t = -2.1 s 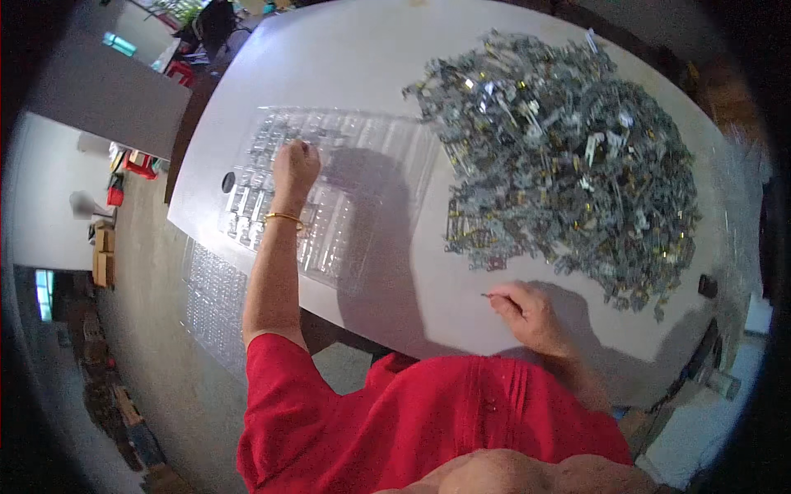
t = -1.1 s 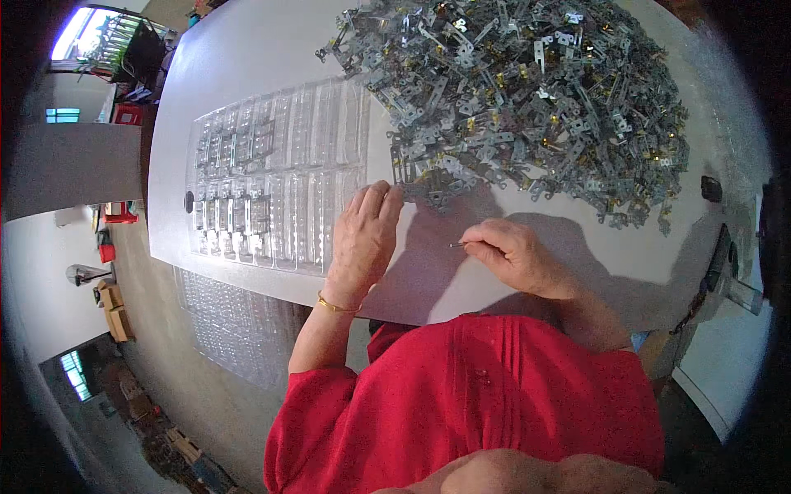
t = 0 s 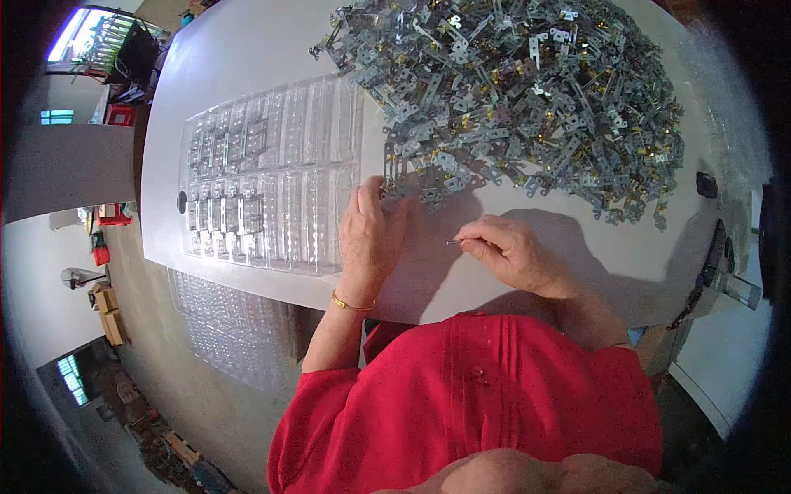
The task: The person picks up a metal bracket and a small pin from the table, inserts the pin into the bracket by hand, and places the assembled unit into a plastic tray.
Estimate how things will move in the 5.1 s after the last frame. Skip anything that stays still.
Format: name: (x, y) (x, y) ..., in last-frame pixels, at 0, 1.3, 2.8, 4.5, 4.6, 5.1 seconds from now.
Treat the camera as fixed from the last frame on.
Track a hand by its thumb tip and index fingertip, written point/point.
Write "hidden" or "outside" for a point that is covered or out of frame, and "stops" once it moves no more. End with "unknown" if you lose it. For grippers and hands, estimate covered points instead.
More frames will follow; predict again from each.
small metal pin: (454, 241) (412, 199) (464, 239) (472, 197) (473, 197) (475, 186)
metal bracket: (391, 179) (398, 204) (451, 252) (463, 200) (466, 202) (437, 206)
left hand: (404, 203)/(378, 177) (409, 221)/(394, 200) (468, 258)/(458, 214) (462, 215)/(460, 195) (468, 221)/(467, 200) (424, 185)/(446, 194)
right hand: (469, 246)/(465, 237) (419, 204)/(416, 207) (485, 264)/(478, 251) (488, 212)/(486, 197) (487, 207)/(489, 192) (487, 199)/(486, 186)

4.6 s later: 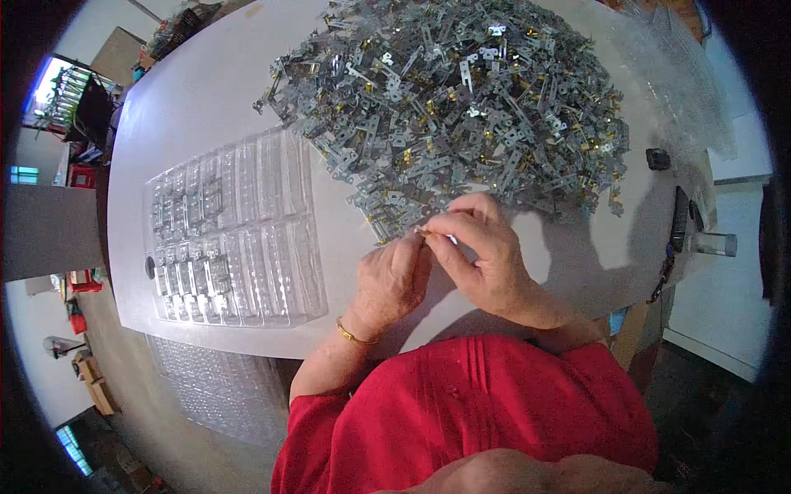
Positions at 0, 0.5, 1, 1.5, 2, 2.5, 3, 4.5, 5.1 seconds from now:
small metal pin: (420, 231) (421, 220) (420, 222) (423, 223) (423, 226) (451, 212) (424, 257) (422, 243) (421, 244)
metal bracket: (414, 237) (387, 246) (392, 235) (396, 235) (422, 245) (448, 264) (407, 255) (399, 243) (410, 242)
left hand: (421, 253)/(416, 233) (373, 228)/(396, 231) (379, 232)/(399, 234) (385, 237)/(397, 229) (411, 253)/(409, 241) (433, 270)/(432, 256) (392, 239)/(423, 235) (399, 242)/(411, 255) (408, 249)/(398, 254)
right hand: (435, 237)/(434, 223) (434, 230)/(431, 218) (433, 232)/(434, 222) (438, 232)/(435, 221) (443, 238)/(427, 239) (454, 225)/(454, 220) (436, 260)/(438, 249) (434, 254)/(435, 244) (435, 254)/(436, 236)

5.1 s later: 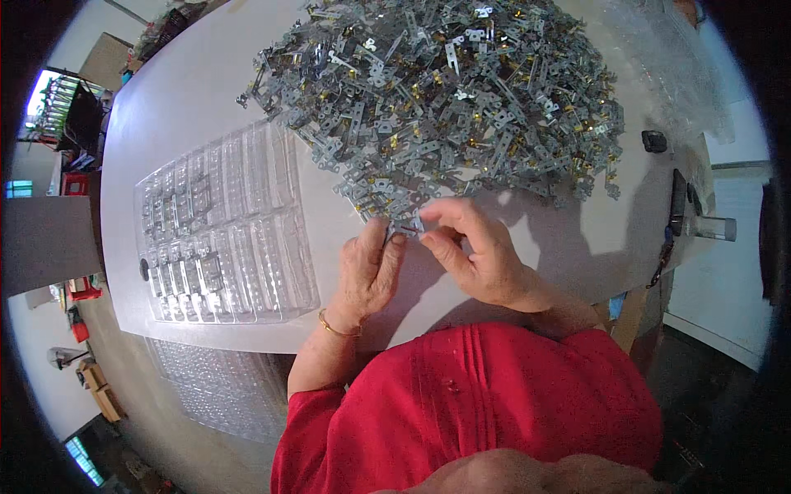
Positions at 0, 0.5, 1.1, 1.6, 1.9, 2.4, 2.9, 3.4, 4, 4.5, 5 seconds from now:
small metal pin: (412, 231) (424, 231) (414, 220) (414, 218) (417, 234) (412, 229) (437, 192) (417, 217) (424, 218) (451, 193) (447, 198)
metal bracket: (400, 230) (410, 244) (387, 230) (413, 236) (417, 247) (404, 242) (413, 233) (397, 233) (411, 225) (428, 218) (434, 217)
left hand: (400, 237)/(390, 243) (413, 251)/(405, 249) (385, 232)/(396, 248) (407, 245)/(400, 247) (419, 257)/(406, 252) (412, 247)/(398, 249) (417, 252)/(421, 224) (410, 237)/(394, 213) (421, 236)/(406, 206) (431, 244)/(422, 216) (432, 245)/(420, 217)
right hand: (427, 242)/(427, 222) (432, 236)/(433, 223) (426, 230)/(425, 221) (437, 223)/(427, 216) (434, 235)/(421, 230) (427, 233)/(422, 222) (451, 199)/(449, 186) (435, 227)/(430, 212) (438, 228)/(436, 217) (460, 204)/(451, 193) (464, 200)/(454, 192)

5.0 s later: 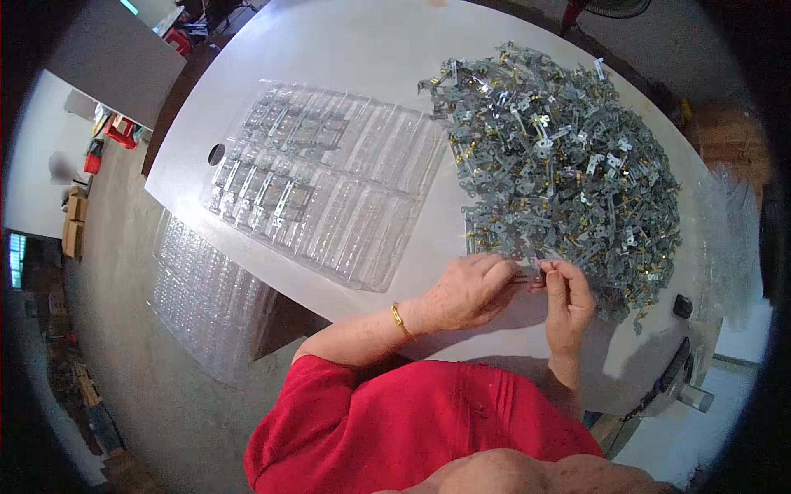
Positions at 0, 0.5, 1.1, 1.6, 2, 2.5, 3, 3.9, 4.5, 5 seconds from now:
small metal pin: (541, 267) (525, 277) (494, 285) (494, 287) (492, 287) (515, 274) (508, 272) (479, 283) (461, 235) (527, 235)
metal bracket: (525, 275) (431, 231) (301, 198) (308, 195) (307, 202) (320, 211) stops
metal bracket: hidden hidden hidden hidden hidden hidden (468, 239) (450, 259) (456, 256) (518, 254)
left hand: (508, 295)/(514, 270) (406, 263)/(407, 246) (298, 214)/(292, 211) (306, 211)/(299, 210) (304, 214)/(295, 213) (393, 255)/(392, 251) (452, 279)/(463, 252) (428, 263)/(445, 239) (428, 271)/(446, 248) (433, 274)/(448, 260)
right hand: (552, 275)/(548, 265) (537, 284)/(529, 275) (501, 291)/(499, 283) (499, 293)/(497, 285) (498, 294)/(497, 285) (519, 285)/(514, 275) (515, 281)/(511, 271) (490, 286)/(490, 277) (472, 248)/(472, 244) (535, 244)/(533, 241)

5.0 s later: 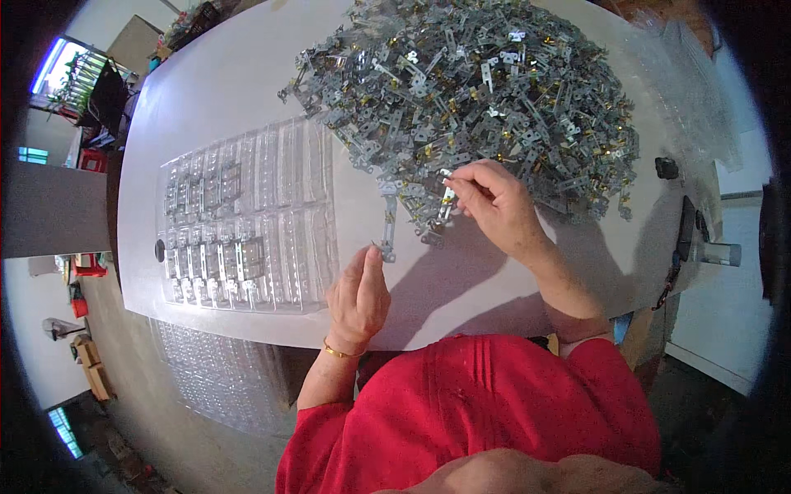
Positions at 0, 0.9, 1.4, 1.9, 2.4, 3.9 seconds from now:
small metal pin: (445, 180) (453, 210) (446, 198) (441, 208) stops
metal bracket: (446, 204) (442, 246) (420, 229) (417, 219) (436, 215) (442, 223)
left hand: (371, 265)/(373, 247) (425, 243)/(426, 216) (419, 218)/(435, 211) (422, 228)/(415, 207) (425, 236)/(420, 207) (426, 242)/(427, 218)
right hand: (457, 186)/(456, 183) (465, 218)/(458, 206) (460, 208)/(459, 195) (455, 219)/(454, 207) (455, 225)/(454, 205) (466, 218)/(458, 209)

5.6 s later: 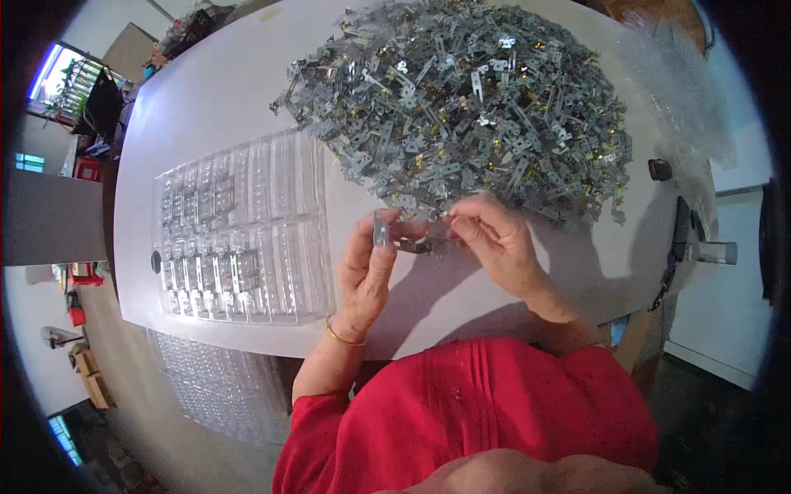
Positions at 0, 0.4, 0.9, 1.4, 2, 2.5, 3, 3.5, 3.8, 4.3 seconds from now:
small metal pin: (447, 217) (428, 238) (427, 239) (427, 247) (446, 218) (431, 233) (439, 237) (433, 237) (439, 252) (434, 252)
metal bracket: (418, 240) (411, 257) (409, 245) (426, 245) (405, 257) (409, 253) (424, 250) (436, 257) (437, 266) (419, 261)
left hand: (391, 247)/(397, 210) (403, 245)/(417, 229) (408, 245)/(406, 229) (419, 252)/(417, 227) (402, 240)/(405, 231) (403, 240)/(404, 233) (422, 260)/(407, 241) (430, 268)/(412, 250) (439, 274)/(427, 258) (430, 263)/(417, 247)
right hand: (457, 227)/(448, 219) (441, 250)/(441, 238) (443, 249)/(446, 239) (441, 255)/(440, 236) (459, 233)/(456, 225) (445, 242)/(441, 234) (450, 246)/(450, 235) (456, 239)/(435, 241) (452, 251)/(439, 251) (446, 253)/(441, 245)

